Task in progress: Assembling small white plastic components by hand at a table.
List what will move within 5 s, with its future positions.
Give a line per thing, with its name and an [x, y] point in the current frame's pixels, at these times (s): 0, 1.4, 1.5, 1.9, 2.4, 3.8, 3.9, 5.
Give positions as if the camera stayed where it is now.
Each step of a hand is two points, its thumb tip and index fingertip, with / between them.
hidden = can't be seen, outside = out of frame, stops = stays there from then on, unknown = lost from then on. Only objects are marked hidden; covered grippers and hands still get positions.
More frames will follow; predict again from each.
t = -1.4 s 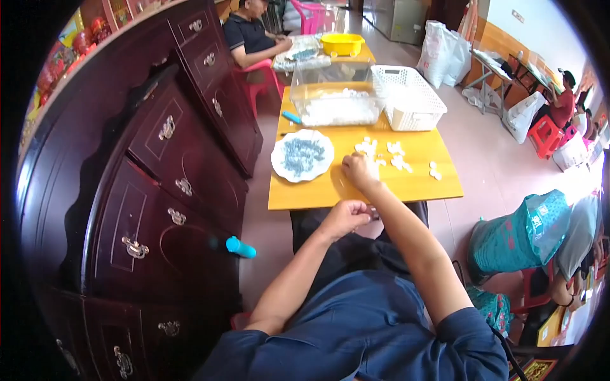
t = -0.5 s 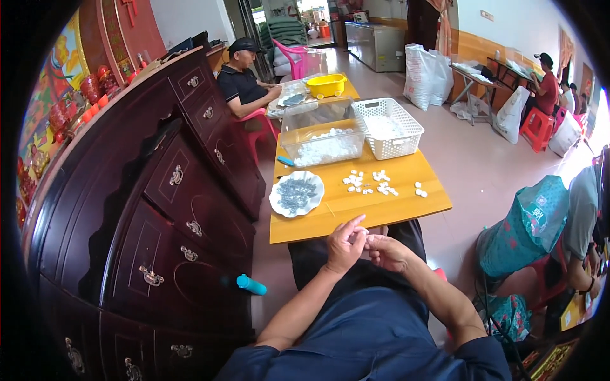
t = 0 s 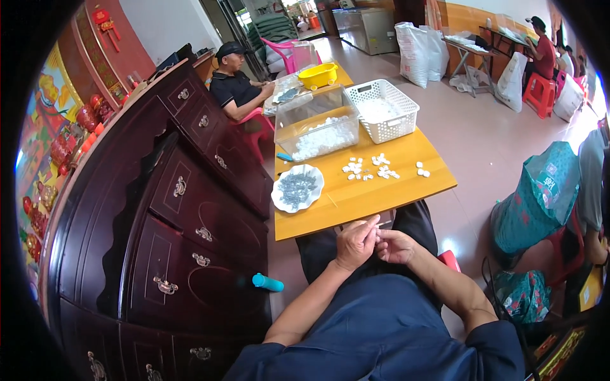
small white plastic shell: [377, 231] [374, 231] [374, 231] [373, 231] [376, 228] [386, 211] [386, 211] [398, 203]
tiny metal spring: hidden hidden hidden hidden hidden [383, 209] [383, 210] [395, 202]
left hand: [372, 228]/[377, 216] [367, 228]/[366, 227] [367, 228]/[366, 227] [367, 228]/[365, 228] [368, 227]/[367, 226] [380, 208]/[379, 208] [381, 209]/[380, 209] [347, 183]/[346, 177]
right hand: [378, 230]/[376, 234] [375, 229]/[373, 230] [375, 229]/[373, 230] [374, 229]/[373, 230] [377, 228]/[376, 228] [389, 210]/[387, 209] [389, 210]/[388, 208] [403, 201]/[399, 200]

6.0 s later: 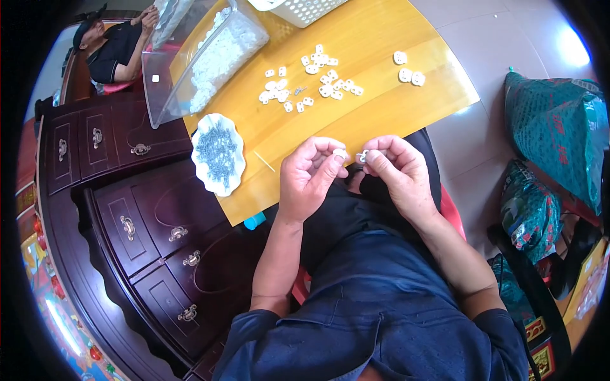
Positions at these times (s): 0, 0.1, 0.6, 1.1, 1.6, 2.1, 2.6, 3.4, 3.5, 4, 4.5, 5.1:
small white two-hole plastic piece: [340, 153] [339, 153] [345, 156] [348, 157] [348, 157] [350, 156] [348, 159] [353, 161] [353, 160] [356, 159] [360, 157] [361, 159]
left hand: [340, 154]/[340, 146] [339, 155]/[338, 146] [346, 166]/[344, 146] [348, 165]/[349, 146] [347, 164]/[350, 146] [350, 163]/[351, 145] [349, 162]/[352, 147] [356, 166]/[359, 151] [355, 164]/[358, 151] [356, 164]/[360, 147] [367, 162]/[363, 139] [365, 163]/[366, 143]

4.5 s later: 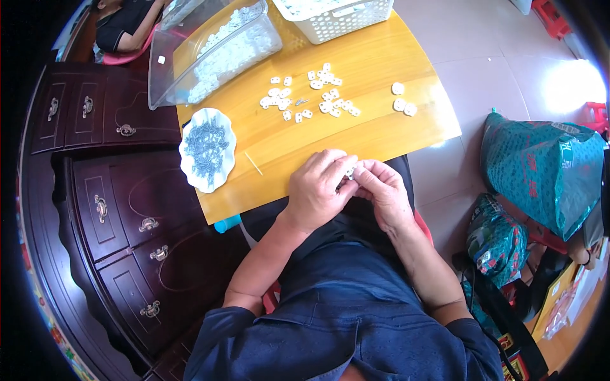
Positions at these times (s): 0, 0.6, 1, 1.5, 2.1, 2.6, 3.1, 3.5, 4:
small white plastic shell: [350, 172] [351, 174] [351, 174] [353, 173] [375, 140] [392, 113] stops
left hand: [354, 178]/[355, 155] [351, 179]/[356, 160] [352, 178]/[357, 162] [356, 176]/[359, 161] [352, 144]/[351, 139] [295, 116]/[296, 111] [297, 114]/[296, 113] [298, 113]/[293, 112] [280, 149]/[275, 149]
right hand: [360, 167]/[352, 169] [363, 168]/[355, 172] [363, 168]/[355, 173] [364, 168]/[355, 172] [381, 158]/[375, 163] [377, 160]/[372, 165] [376, 163]/[374, 167] [372, 161]/[370, 167] [362, 168]/[360, 173]

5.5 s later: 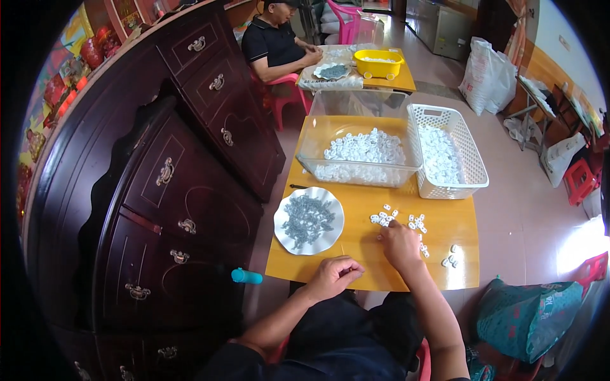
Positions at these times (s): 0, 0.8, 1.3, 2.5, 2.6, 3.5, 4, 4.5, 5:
small white plastic shell: hidden hidden [388, 283] [396, 291] stops
left hand: [360, 272]/[360, 271] [358, 270]/[357, 267] [384, 283]/[382, 280] [391, 285]/[395, 277] [391, 285]/[395, 276] [390, 285]/[394, 275] [390, 285]/[395, 275] [392, 286]/[399, 276] [388, 279]/[391, 268]
right hand: [385, 238]/[386, 238] [376, 267]/[378, 266] [389, 284]/[390, 285] [399, 290]/[400, 287] stops

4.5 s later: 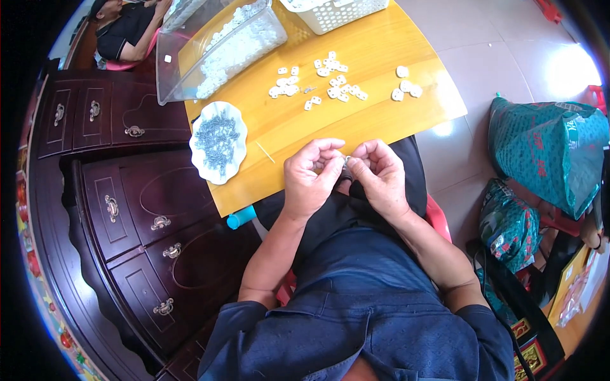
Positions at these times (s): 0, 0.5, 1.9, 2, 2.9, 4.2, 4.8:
small white two-hole plastic piece: hidden hidden [276, 107] [293, 118] [336, 152] [351, 154] [351, 155]
left hand: [338, 158]/[339, 142] [325, 153]/[324, 137] [279, 108]/[277, 103] [295, 120]/[294, 114] [337, 157]/[338, 146] [359, 160]/[357, 140] [356, 159]/[355, 143]
right hand: [350, 160]/[354, 156] [350, 158]/[354, 153] [354, 152]/[351, 147] [354, 152]/[351, 147] [352, 155]/[349, 149] [362, 149]/[362, 144] [362, 147]/[363, 144]

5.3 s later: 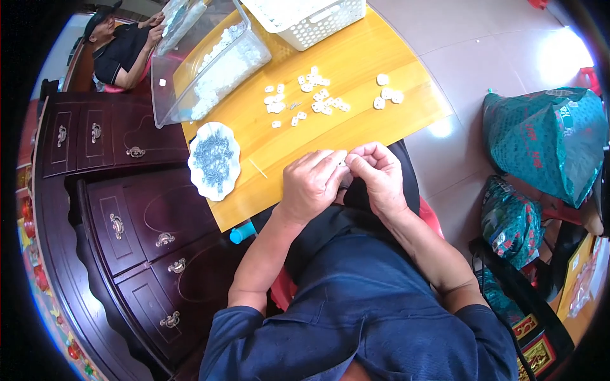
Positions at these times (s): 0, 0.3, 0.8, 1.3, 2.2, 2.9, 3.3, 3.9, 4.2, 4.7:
small white plastic shell: [343, 164] [347, 158] [365, 129] [372, 113] stops
small white plastic shell: [276, 124] [276, 124] [276, 124] [276, 124] [276, 124] [276, 124] [276, 124] [301, 139] [314, 147] [338, 163]
left hand: [345, 166]/[343, 154] [348, 162]/[347, 151] [364, 136]/[364, 128] [291, 110]/[292, 108] [286, 99]/[285, 100] [272, 148]/[274, 144] [261, 165]/[263, 159] [263, 161]/[266, 157] [280, 159]/[279, 150] [326, 158]/[326, 147]
right hand: [352, 157]/[353, 154] [357, 154]/[359, 150] [375, 145]/[375, 142] [368, 146]/[369, 145] [362, 151]/[363, 148] [302, 142]/[302, 136] [284, 124]/[289, 120] [285, 132]/[292, 128] [322, 160]/[322, 155] [346, 158]/[344, 151]

